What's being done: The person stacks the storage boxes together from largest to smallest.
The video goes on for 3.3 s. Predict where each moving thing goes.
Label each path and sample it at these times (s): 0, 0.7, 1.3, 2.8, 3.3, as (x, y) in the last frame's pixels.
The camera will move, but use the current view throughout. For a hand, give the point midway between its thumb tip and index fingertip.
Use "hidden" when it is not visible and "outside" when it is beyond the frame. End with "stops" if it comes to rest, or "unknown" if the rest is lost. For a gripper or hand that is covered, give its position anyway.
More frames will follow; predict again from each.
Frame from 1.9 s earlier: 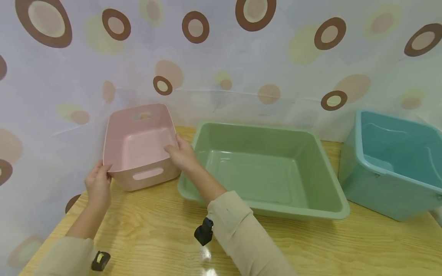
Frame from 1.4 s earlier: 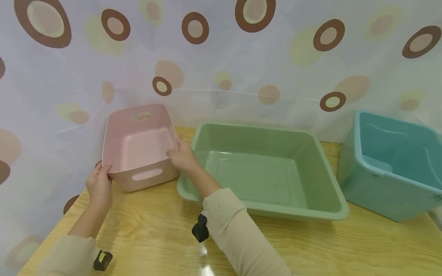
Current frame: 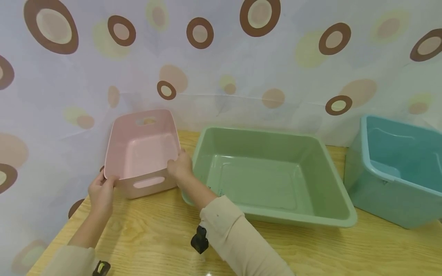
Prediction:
pink storage basket: (143, 153) (142, 154) (142, 154) (138, 138) hidden
left hand: (123, 169) (122, 169) (124, 171) (119, 160) unknown
right hand: (184, 155) (184, 159) (184, 160) (181, 144) unknown

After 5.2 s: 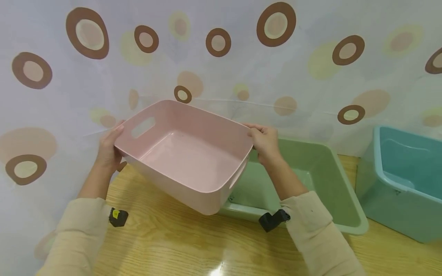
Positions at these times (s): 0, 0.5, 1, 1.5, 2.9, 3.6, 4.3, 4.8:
pink storage basket: (187, 154) (194, 154) (200, 151) (203, 152) (209, 144) (221, 143) (238, 142) (254, 144)
left hand: (136, 123) (142, 134) (145, 131) (149, 129) (150, 128) (165, 130) (185, 133) (200, 137)
right hand: (250, 130) (256, 129) (261, 127) (266, 125) (278, 138) (282, 144) (301, 144) (316, 146)

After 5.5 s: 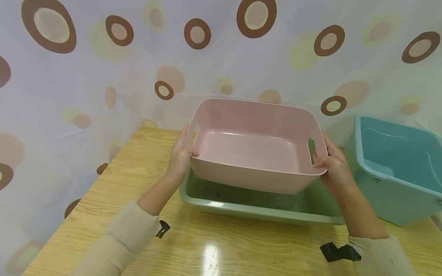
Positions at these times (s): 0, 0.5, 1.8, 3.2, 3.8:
pink storage basket: (256, 146) (264, 152) (266, 159) (266, 166) (263, 167)
left hand: (200, 139) (209, 143) (214, 151) (216, 158) (215, 159)
right hand: (317, 146) (323, 153) (324, 160) (321, 165) (317, 166)

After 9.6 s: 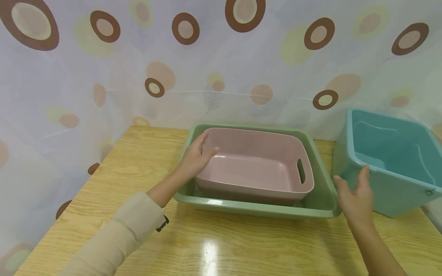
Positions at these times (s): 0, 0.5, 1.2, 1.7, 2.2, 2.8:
left hand: (218, 138) (229, 137) (254, 136) (272, 132) unknown
right hand: (354, 169) (379, 179) (387, 176) (382, 170) (383, 172) (388, 176)

